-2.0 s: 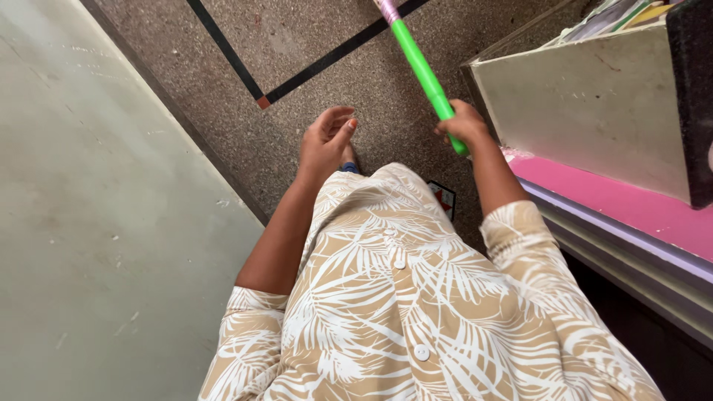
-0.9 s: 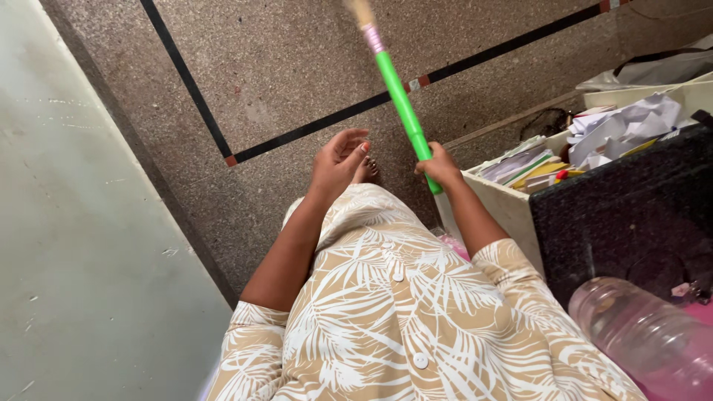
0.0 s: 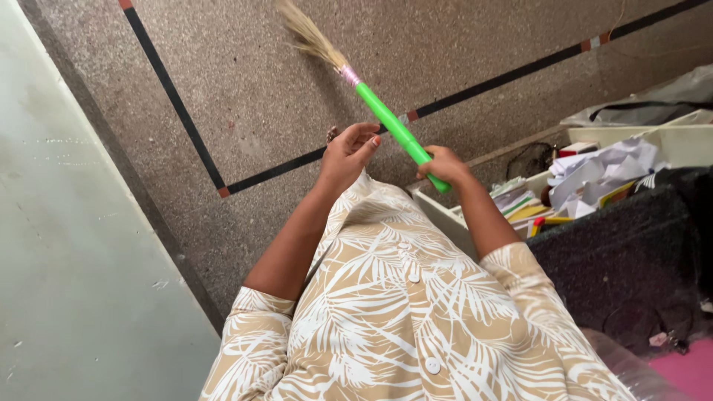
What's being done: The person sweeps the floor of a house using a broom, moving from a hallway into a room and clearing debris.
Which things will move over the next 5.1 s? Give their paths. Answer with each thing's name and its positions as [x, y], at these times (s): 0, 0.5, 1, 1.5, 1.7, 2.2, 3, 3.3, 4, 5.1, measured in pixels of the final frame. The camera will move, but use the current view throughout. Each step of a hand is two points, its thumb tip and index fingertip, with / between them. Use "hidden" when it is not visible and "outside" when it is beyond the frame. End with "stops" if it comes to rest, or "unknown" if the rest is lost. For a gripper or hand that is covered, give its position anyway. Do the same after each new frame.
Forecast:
grass broom with green handle: [364, 90] [414, 57] outside [371, 16] outside outside outside outside [404, 1] outside
left hand: [377, 139]/[378, 129] [358, 84]/[357, 77] [326, 32]/[328, 29] [326, 23]/[329, 18] [325, 0]/outside outside [339, 38]/[335, 32] [356, 96]/[350, 89] [400, 108]/[388, 106] [408, 60]/[396, 63]
right hand: [420, 173]/[419, 154] [431, 133]/[435, 128] [427, 100]/[429, 73] [422, 97]/[426, 84] [420, 59]/[416, 44] outside outside outside outside outside

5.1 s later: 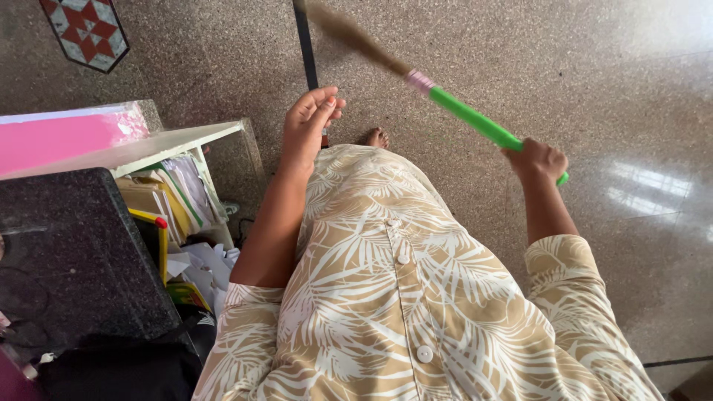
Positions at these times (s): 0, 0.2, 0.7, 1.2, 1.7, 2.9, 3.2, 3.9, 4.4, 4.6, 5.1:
grass broom with green handle: [438, 95] [456, 62] [371, 123] [444, 60] [325, 115] [316, 78] [385, 47] [302, 108] [372, 43] [343, 24] [262, 63]
left hand: [333, 100]/[337, 91] [338, 102]/[343, 93] [358, 115]/[363, 104] [341, 105]/[348, 97] [296, 92]/[304, 83] [252, 95]/[262, 86] [254, 99]/[264, 90] [262, 89]/[271, 81] [242, 94]/[253, 85] [238, 89]/[248, 80] [223, 92]/[234, 83]
right hand: [499, 152]/[522, 163] [503, 152]/[518, 159] [446, 152]/[468, 145] [475, 156]/[491, 160] [394, 148]/[416, 142] [383, 129]/[404, 134] [424, 128]/[438, 135] [343, 129]/[363, 124] [407, 123]/[421, 134] [384, 134]/[401, 132] [339, 104]/[357, 98]

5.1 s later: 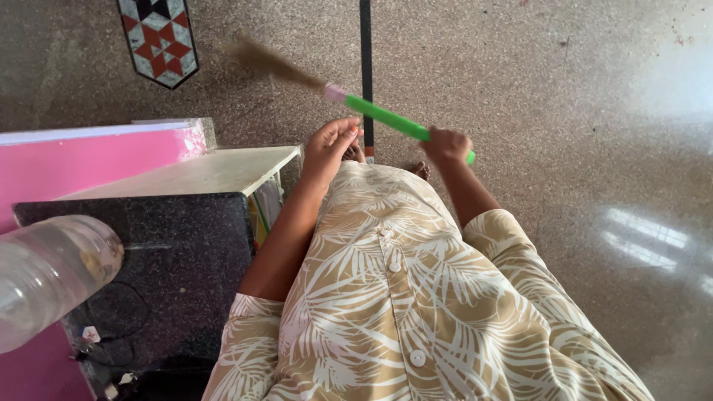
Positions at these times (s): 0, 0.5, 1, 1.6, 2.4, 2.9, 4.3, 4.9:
grass broom with green handle: [352, 101] [449, 53] [335, 73] [442, 11] outside outside outside outside
left hand: [352, 132]/[358, 124] [348, 129]/[354, 120] [346, 111]/[348, 103] [349, 74]/[352, 66] [359, 29]/[360, 23] [377, 13]/[379, 5] outside outside
right hand: [420, 145]/[436, 141] [467, 156]/[479, 147] [405, 127]/[415, 113] [459, 123]/[475, 118] [474, 83]/[485, 81] [446, 78]/[452, 59] [375, 10]/outside [471, 7]/[477, 22]

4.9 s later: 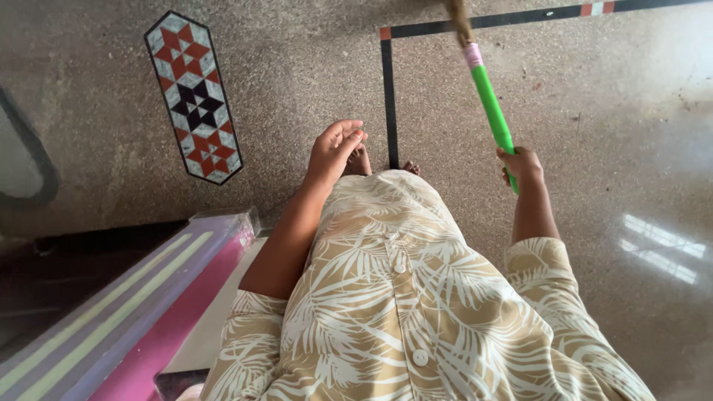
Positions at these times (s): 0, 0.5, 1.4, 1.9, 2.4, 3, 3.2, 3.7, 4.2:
grass broom with green handle: [479, 74] [411, 99] [573, 62] [478, 105] [551, 129] [526, 228] [547, 268] [604, 321] [677, 328]
left hand: [358, 134]/[361, 124] [406, 121]/[408, 113] [485, 118]/[485, 111] [487, 145]/[487, 135] [446, 214]/[447, 205] [532, 294]/[531, 282] [560, 349]/[579, 331] [599, 358]/[604, 358] [674, 370]/[686, 367]
right hand: [497, 151]/[503, 156] [466, 182]/[477, 174] [563, 167]/[574, 163] [516, 175]/[523, 172] [533, 231]/[533, 225] [525, 330]/[537, 320] [555, 372]/[567, 360] outside outside

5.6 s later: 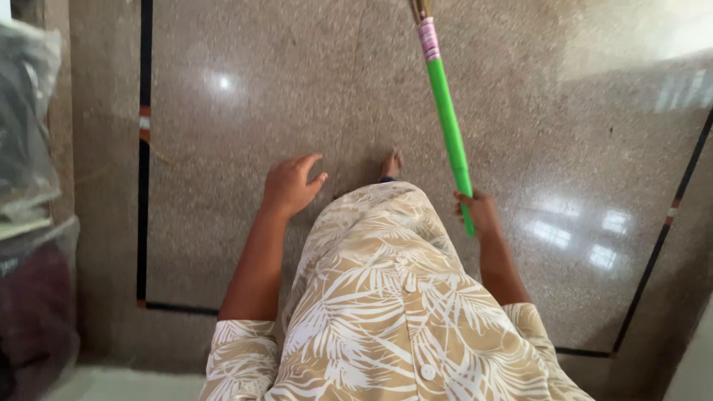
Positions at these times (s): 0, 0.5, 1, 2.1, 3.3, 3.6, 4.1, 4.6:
grass broom with green handle: [436, 68] [388, 190] [407, 256] [367, 219] [285, 237] [323, 224] [413, 191] [371, 244]
left hand: [325, 176]/[318, 156] [342, 249]/[332, 230] [397, 232]/[393, 217] [355, 186]/[355, 183] [385, 187]/[391, 167] [403, 194]/[411, 172] [408, 203]/[400, 173] [390, 224]/[376, 200]
right hand: [458, 194]/[458, 196] [479, 250]/[496, 248] [617, 293]/[623, 293] [629, 270]/[647, 252] [610, 299]/[619, 309] [560, 252]/[578, 264] [515, 210]/[536, 199] [444, 233]/[451, 218]

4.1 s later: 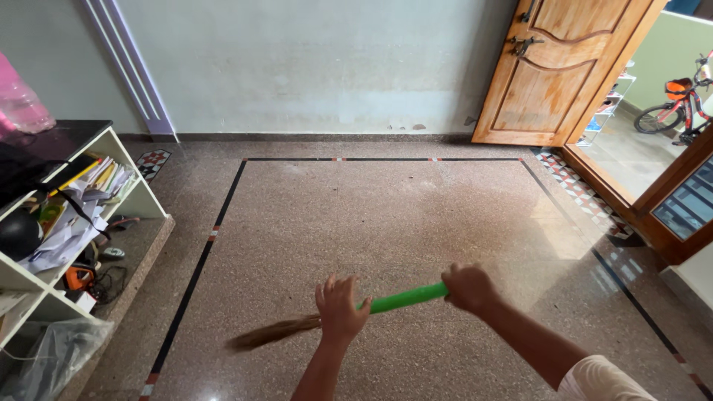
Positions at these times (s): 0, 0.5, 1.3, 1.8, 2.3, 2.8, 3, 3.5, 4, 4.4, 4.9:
grass broom with green handle: [375, 306] outside [396, 315] [380, 251] [366, 303] [370, 305] [350, 293] [295, 278] [270, 285] [272, 288] [336, 265]
left hand: [369, 300]/[356, 276] [359, 314]/[344, 294] [378, 311]/[359, 274] [399, 254]/[391, 207] [415, 216]/[401, 192] [425, 228]/[425, 224] [417, 222]/[412, 220] [373, 233]/[366, 225] [363, 247]/[362, 237] [359, 257]/[355, 237] [354, 274]/[312, 227]
right hand: [447, 296]/[454, 282] [433, 379]/[432, 360] [458, 333]/[471, 328] [427, 221]/[439, 222] [406, 164]/[411, 165] [402, 173]/[407, 174] [401, 176]/[411, 175] [394, 209]/[398, 200] [389, 231]/[397, 230] [371, 225]/[385, 231] [427, 232]/[436, 234]

